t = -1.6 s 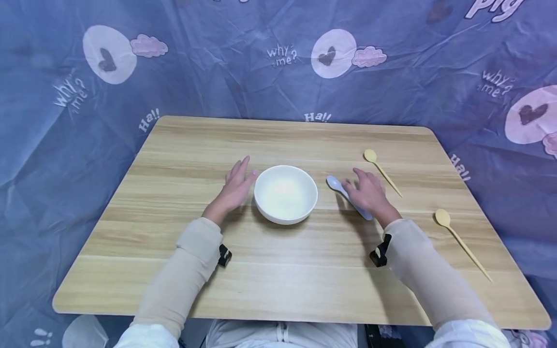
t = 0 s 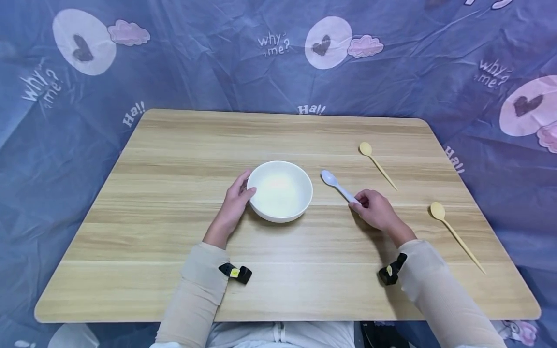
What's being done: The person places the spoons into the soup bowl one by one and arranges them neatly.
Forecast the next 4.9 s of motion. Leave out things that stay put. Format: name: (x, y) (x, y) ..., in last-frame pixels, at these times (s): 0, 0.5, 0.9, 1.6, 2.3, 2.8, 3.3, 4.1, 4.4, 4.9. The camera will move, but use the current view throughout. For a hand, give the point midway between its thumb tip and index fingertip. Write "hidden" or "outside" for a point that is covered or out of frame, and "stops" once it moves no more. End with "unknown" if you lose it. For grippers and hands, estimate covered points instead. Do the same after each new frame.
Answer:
pale blue plastic spoon: (343, 190) (344, 192) (352, 185) (353, 170) (318, 186) (307, 190) (297, 191) (289, 192) stops
right hand: (361, 204) (361, 204) (369, 191) (376, 170) (339, 181) (327, 187) (315, 186) (321, 184) (332, 182) (351, 186)

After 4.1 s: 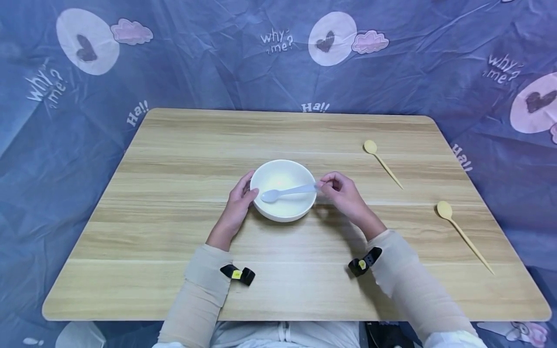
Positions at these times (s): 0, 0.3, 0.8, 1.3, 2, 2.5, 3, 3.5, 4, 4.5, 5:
right hand: (325, 183) (336, 180) (356, 185) (373, 181) (391, 178) (402, 175) (403, 175) (399, 175) (399, 177) (404, 176) (403, 174)

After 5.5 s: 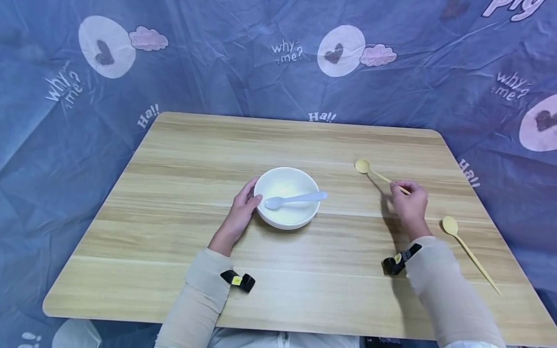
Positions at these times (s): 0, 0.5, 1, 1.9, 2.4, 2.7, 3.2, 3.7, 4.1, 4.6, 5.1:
long yellow spoon: (383, 178) (384, 178) (385, 178) (381, 174) (370, 173) (357, 176) (338, 187) (317, 200) (309, 207) (305, 209) (303, 210)
right hand: (402, 184) (404, 181) (404, 176) (403, 170) (393, 169) (380, 172) (360, 184) (339, 197) (329, 205) (324, 209) (322, 209)

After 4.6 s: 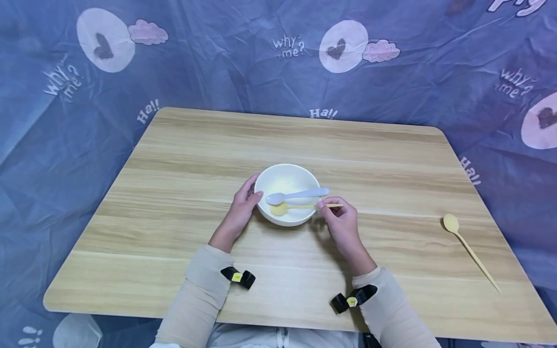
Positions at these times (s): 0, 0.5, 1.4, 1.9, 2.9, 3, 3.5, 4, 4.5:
right hand: (325, 206) (324, 206) (369, 206) (394, 213) (466, 242) (473, 247) (488, 260) stops

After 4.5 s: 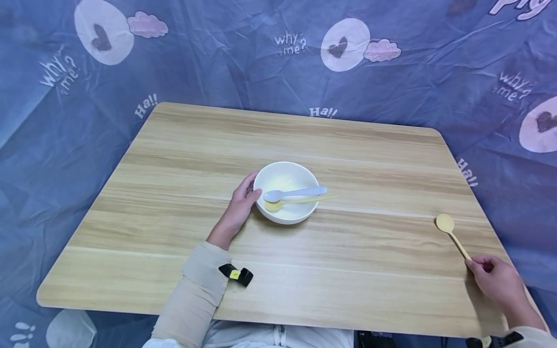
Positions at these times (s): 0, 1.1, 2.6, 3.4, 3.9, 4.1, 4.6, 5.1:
long yellow spoon: (466, 253) (454, 230) (417, 199) (379, 180) (356, 173) (349, 172) (330, 173) (318, 177)
right hand: (482, 264) (483, 239) (445, 195) (416, 175) (388, 169) (381, 167) (357, 167) (340, 171)

